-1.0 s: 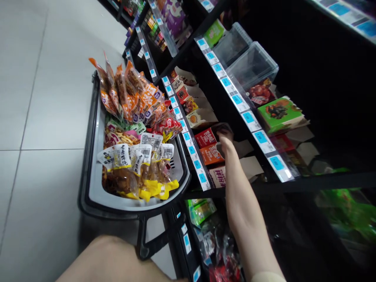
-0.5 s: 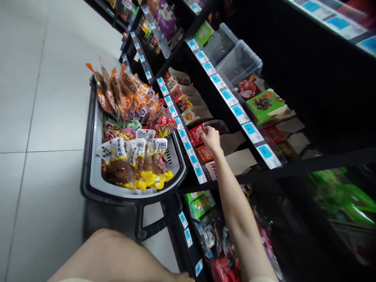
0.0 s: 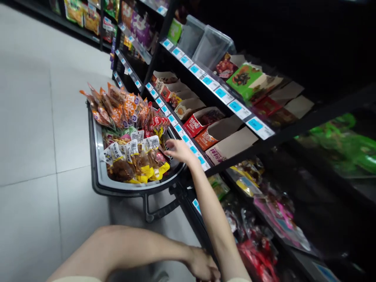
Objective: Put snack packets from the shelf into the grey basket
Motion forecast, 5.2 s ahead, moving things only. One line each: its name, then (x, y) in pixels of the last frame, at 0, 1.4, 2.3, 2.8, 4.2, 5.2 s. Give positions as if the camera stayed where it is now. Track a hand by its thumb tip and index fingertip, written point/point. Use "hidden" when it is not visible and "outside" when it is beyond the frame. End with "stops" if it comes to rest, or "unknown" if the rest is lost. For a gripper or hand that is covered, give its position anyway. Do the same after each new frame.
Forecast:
red and clear snack packet: hidden (246, 143) (256, 127) (252, 128) (222, 136) (245, 153)
left hand: (211, 278)/outside (249, 190)/(272, 147) (249, 143)/(230, 148) (240, 143)/(224, 144) (222, 167)/(231, 173) (220, 153)/(220, 170)
right hand: (167, 151)/(166, 147) (330, 140)/(296, 127) (308, 144)/(276, 139) (296, 140)/(275, 140) (255, 139)/(241, 124) (311, 128)/(254, 130)

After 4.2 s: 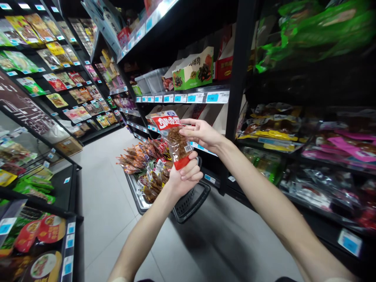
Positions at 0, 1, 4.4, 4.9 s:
red and clear snack packet: (175, 139) (206, 133) (198, 111) (198, 111)
left hand: (192, 157)/(189, 159) (188, 148)/(190, 160) unknown
right hand: (179, 132)/(179, 123) (204, 97)/(189, 120) (174, 133)/(174, 133) (181, 172)/(179, 168)

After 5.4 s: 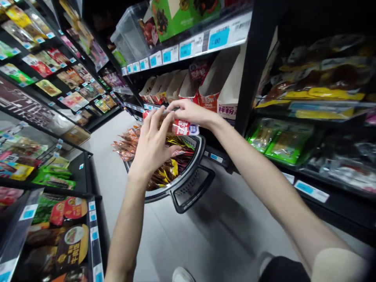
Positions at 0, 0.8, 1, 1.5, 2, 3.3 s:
red and clear snack packet: (175, 125) (181, 83) (177, 96) (181, 95) (180, 92) (159, 106)
left hand: (178, 142)/(177, 116) (168, 88)/(180, 100) (167, 97)/(180, 104) (173, 96)/(183, 110) (174, 95)/(170, 86) (129, 96)/(150, 81)
right hand: (171, 120)/(166, 117) (181, 96)/(193, 102) (183, 89)/(191, 106) (193, 87)/(200, 106) (190, 83)/(200, 103) (158, 155)/(144, 132)

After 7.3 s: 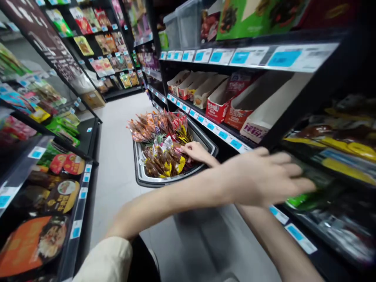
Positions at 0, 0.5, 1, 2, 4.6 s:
red and clear snack packet: hidden hidden (210, 119) (200, 89) (174, 100)
left hand: (299, 191)/(298, 189) (263, 173)/(270, 175) (201, 134)/(208, 103) (173, 81)/(195, 93) (172, 98)/(185, 103)

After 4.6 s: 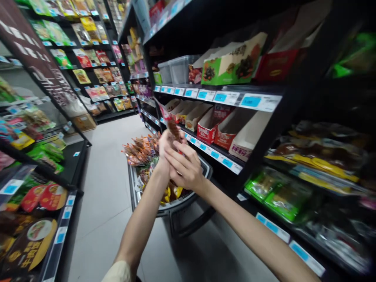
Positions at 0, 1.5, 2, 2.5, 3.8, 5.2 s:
red and clear snack packet: (173, 128) hidden (213, 126) hidden (216, 116) hidden
right hand: (173, 166)/(162, 154) (225, 250)/(219, 238) outside/(214, 274) (213, 263)/(210, 246) (200, 269)/(197, 250) (211, 223)/(213, 206)

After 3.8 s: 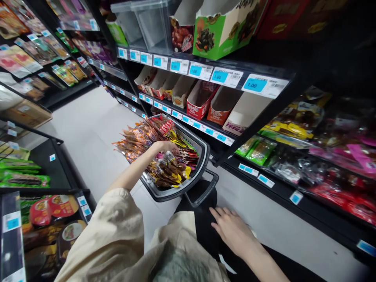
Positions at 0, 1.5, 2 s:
red and clear snack packet: hidden (183, 128) (241, 156)
left hand: (169, 157)/(179, 155) (177, 121)/(175, 120) (236, 166)/(229, 153)
right hand: (216, 221)/(210, 209) (221, 196)/(218, 182) (255, 167)/(244, 166)

